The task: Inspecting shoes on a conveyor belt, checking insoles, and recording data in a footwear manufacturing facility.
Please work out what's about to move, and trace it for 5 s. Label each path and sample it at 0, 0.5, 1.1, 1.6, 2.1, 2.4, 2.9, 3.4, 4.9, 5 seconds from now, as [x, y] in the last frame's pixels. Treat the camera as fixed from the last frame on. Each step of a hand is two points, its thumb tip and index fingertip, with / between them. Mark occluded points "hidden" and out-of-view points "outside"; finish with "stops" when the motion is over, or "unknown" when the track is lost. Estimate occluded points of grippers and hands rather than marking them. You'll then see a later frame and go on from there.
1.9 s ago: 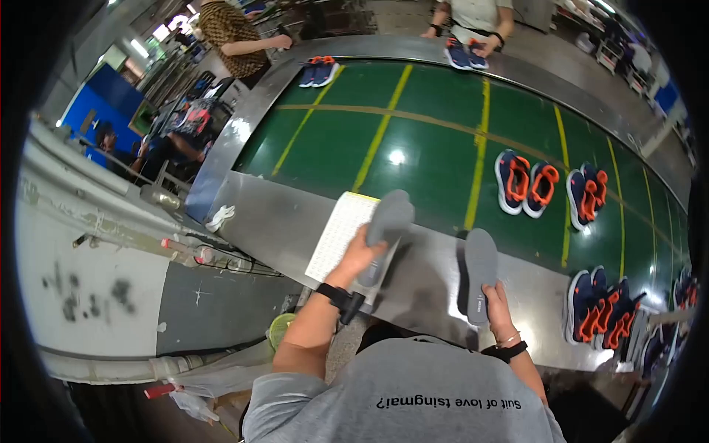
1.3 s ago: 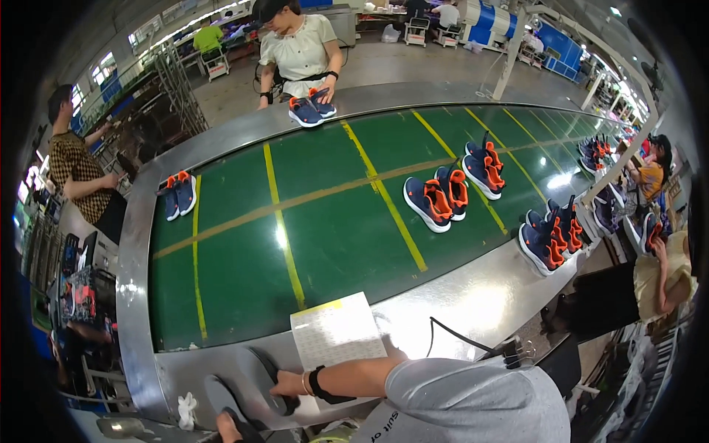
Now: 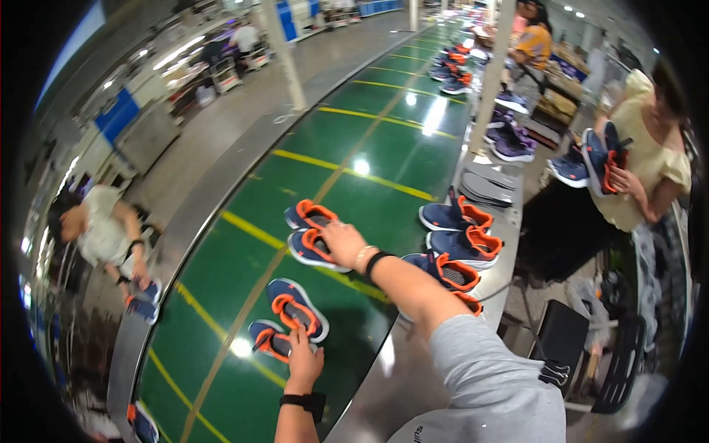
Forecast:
pair of navy and orange sneakers: [286, 323] [286, 342] [343, 433] outside outside outside stops
pair of navy and orange sneakers: [317, 235] [321, 275] [390, 396] [391, 418] stops
navy and orange sneaker: hidden hidden hidden [408, 389] [416, 380] outside outside outside outside outside
left hand: [320, 350]/[301, 328] [318, 353]/[305, 349] outside outside outside outside/[319, 440] outside outside outside outside
right hand: [333, 247]/[328, 235] [328, 279]/[329, 276] [408, 416]/[407, 408] [441, 420]/[436, 409] [439, 383]/[430, 372] outside outside outside outside outside

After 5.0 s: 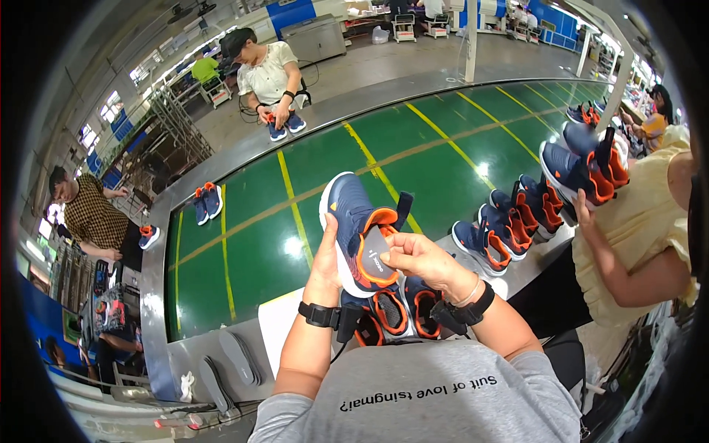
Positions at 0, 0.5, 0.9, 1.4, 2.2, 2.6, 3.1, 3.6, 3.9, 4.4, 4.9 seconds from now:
pair of navy and orange sneakers: [374, 317] [374, 317] [374, 317] [374, 317] [374, 317] [374, 317] [374, 317] [374, 317] [364, 322] [358, 323] [380, 315]
pair of navy and orange sneakers: [427, 307] [427, 307] [427, 307] [427, 307] [427, 307] [427, 307] [427, 307] [427, 307] [427, 307] [422, 305] [437, 292]
navy and orange sneaker: [358, 235] [354, 237] [346, 239] [407, 252] [488, 245] [454, 244] [451, 253] stops
left hand: [325, 213]/[375, 214] [322, 218]/[369, 217] [316, 222]/[359, 218] [375, 241]/[390, 237] [353, 246]/[375, 254] [293, 318]/[305, 320] [280, 353]/[276, 351] [301, 359]/[296, 351] [308, 361]/[305, 353] [344, 358]/[343, 341] [365, 360]/[367, 335]
right hand: [383, 254]/[376, 254] [383, 262]/[373, 260] [374, 272]/[362, 267] [402, 285]/[403, 282] [491, 271]/[488, 271] [476, 281]/[476, 279] [449, 305]/[452, 295] [375, 366]/[369, 345] [368, 369]/[365, 353] [414, 335]/[431, 309] [443, 314]/[447, 292]

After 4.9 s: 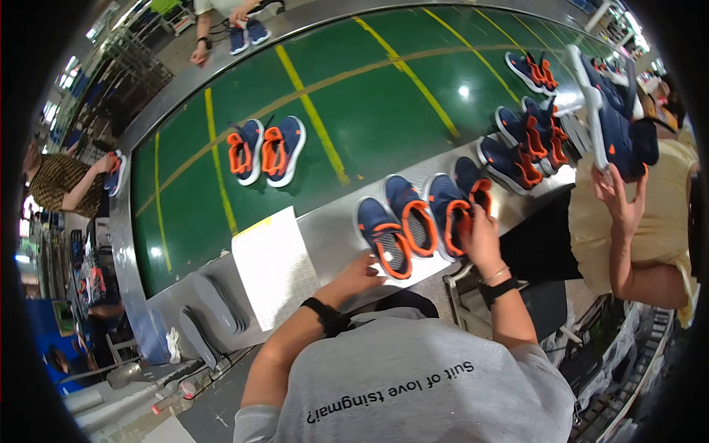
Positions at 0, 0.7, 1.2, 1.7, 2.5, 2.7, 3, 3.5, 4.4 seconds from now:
pair of navy and orange sneakers: [397, 227] [408, 235] stops
white sticker sheet: [275, 268] [262, 271] [265, 263] [263, 267] [248, 267] [247, 270] [249, 271] [264, 267] [215, 270]
navy and orange sneaker: [245, 152] [245, 152] [245, 152] [245, 152] [245, 152] [245, 152] [245, 152] [245, 152] [194, 201]
small white sticker: hidden hidden hidden hidden hidden hidden hidden [250, 194] [208, 217]
left hand: [385, 280]/[384, 251] [259, 249]/[253, 237] [281, 235]/[274, 219] [273, 238]/[270, 231] [263, 229]/[265, 230] [263, 230]/[265, 231] [264, 230]/[267, 232] [263, 226]/[265, 222] [184, 210]/[211, 183]
right hand: [469, 229]/[475, 206] [307, 291]/[290, 273] [305, 299]/[295, 286] [284, 226]/[291, 209] [260, 230]/[258, 226] [258, 232]/[255, 226] [260, 231]/[257, 226] [253, 190]/[255, 187] [212, 216]/[215, 214]

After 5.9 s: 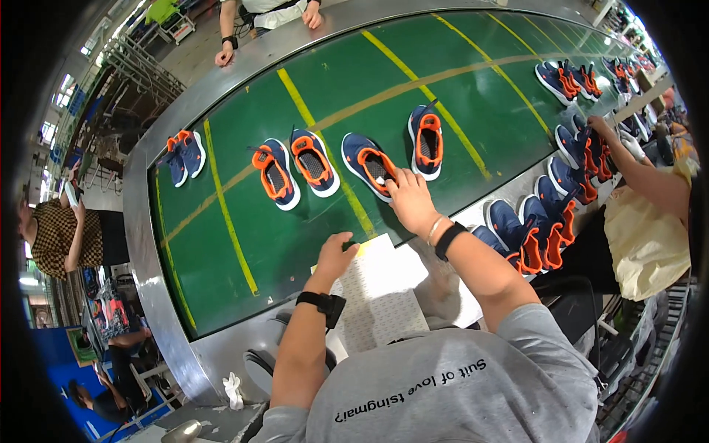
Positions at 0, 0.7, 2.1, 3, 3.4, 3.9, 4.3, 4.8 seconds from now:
white sticker sheet: [374, 297] [372, 302] [347, 313] [335, 315] [328, 320] [325, 310] [336, 324] [336, 324]
navy and orange sneaker: [372, 168] [394, 155] stops
navy and orange sneaker: [276, 174] [276, 174] [276, 174] [276, 174] [276, 174] [276, 174] [291, 171] [295, 240]
left hand: [356, 245]/[349, 234] [369, 257]/[366, 251] [355, 256]/[360, 252] [349, 257]/[355, 254] [346, 261]/[352, 257] [331, 246]/[330, 235] [301, 241]/[307, 238] [261, 235]/[295, 215]
right hand: [394, 197]/[393, 183] [383, 248]/[378, 236] [367, 260]/[360, 254] [360, 261]/[351, 255] [356, 260]/[350, 255] [326, 224]/[326, 221] [310, 212]/[306, 204] [355, 297]/[353, 294]

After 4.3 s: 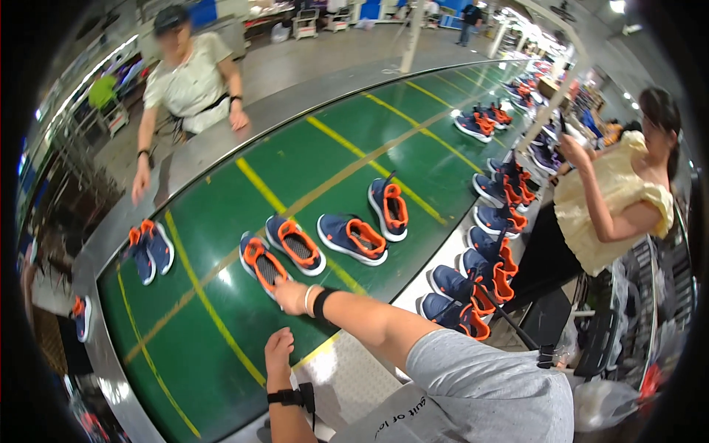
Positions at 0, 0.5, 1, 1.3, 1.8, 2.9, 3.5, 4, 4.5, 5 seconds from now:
navy and orange sneaker: [264, 266] [298, 326] [295, 342] [294, 344] [280, 359] [295, 245] [352, 243] [365, 231] stops
navy and orange sneaker: [295, 245] [295, 245] [295, 245] [295, 245] [295, 245] [317, 218] [376, 224] [390, 214] stops
left hand: [285, 333]/[289, 329] [256, 329]/[282, 306] [260, 355]/[277, 307] [274, 365]/[284, 308] [264, 377]/[269, 319] [259, 342]/[275, 337] [278, 346]/[291, 344] [355, 390]/[351, 388] [348, 385]/[337, 378] [373, 414]/[355, 404]
right hand: [288, 303]/[282, 297] [364, 363]/[362, 361] [344, 347]/[346, 343] [336, 343]/[334, 335] [320, 342]/[319, 333] [312, 272]/[315, 256] [361, 265]/[365, 250] [381, 377]/[374, 362] [389, 387]/[382, 375] [444, 396]/[440, 390]

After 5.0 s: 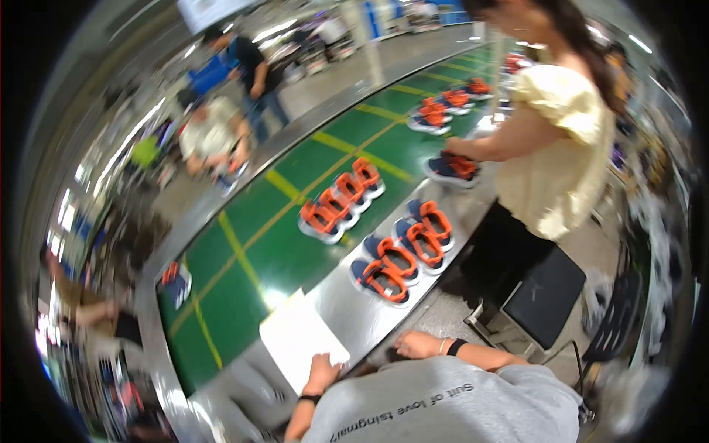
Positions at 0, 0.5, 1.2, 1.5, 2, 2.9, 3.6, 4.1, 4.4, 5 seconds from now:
white sticker sheet: [302, 343] [302, 343] [295, 336] [293, 337] [298, 336] [279, 333] [277, 339] [292, 346] [283, 346] [283, 346]
small white sticker: hidden hidden hidden hidden hidden hidden [278, 300] [303, 329] [311, 352] [319, 350]
left hand: [342, 365]/[331, 356] [349, 369]/[337, 357] [292, 316]/[285, 307] [304, 312]/[297, 303] [305, 311]/[297, 304] [287, 301]/[291, 301] [285, 304]/[288, 306] [283, 333]/[284, 334] [305, 366]/[306, 367] [303, 359]/[302, 360]
right hand: [400, 353]/[399, 348] [374, 359]/[369, 354] [346, 358]/[343, 356] [343, 359]/[342, 356] [338, 360]/[341, 360] [291, 298]/[290, 296] [283, 300]/[284, 297] [303, 332]/[306, 334] [313, 350]/[315, 352] [321, 347]/[320, 347]

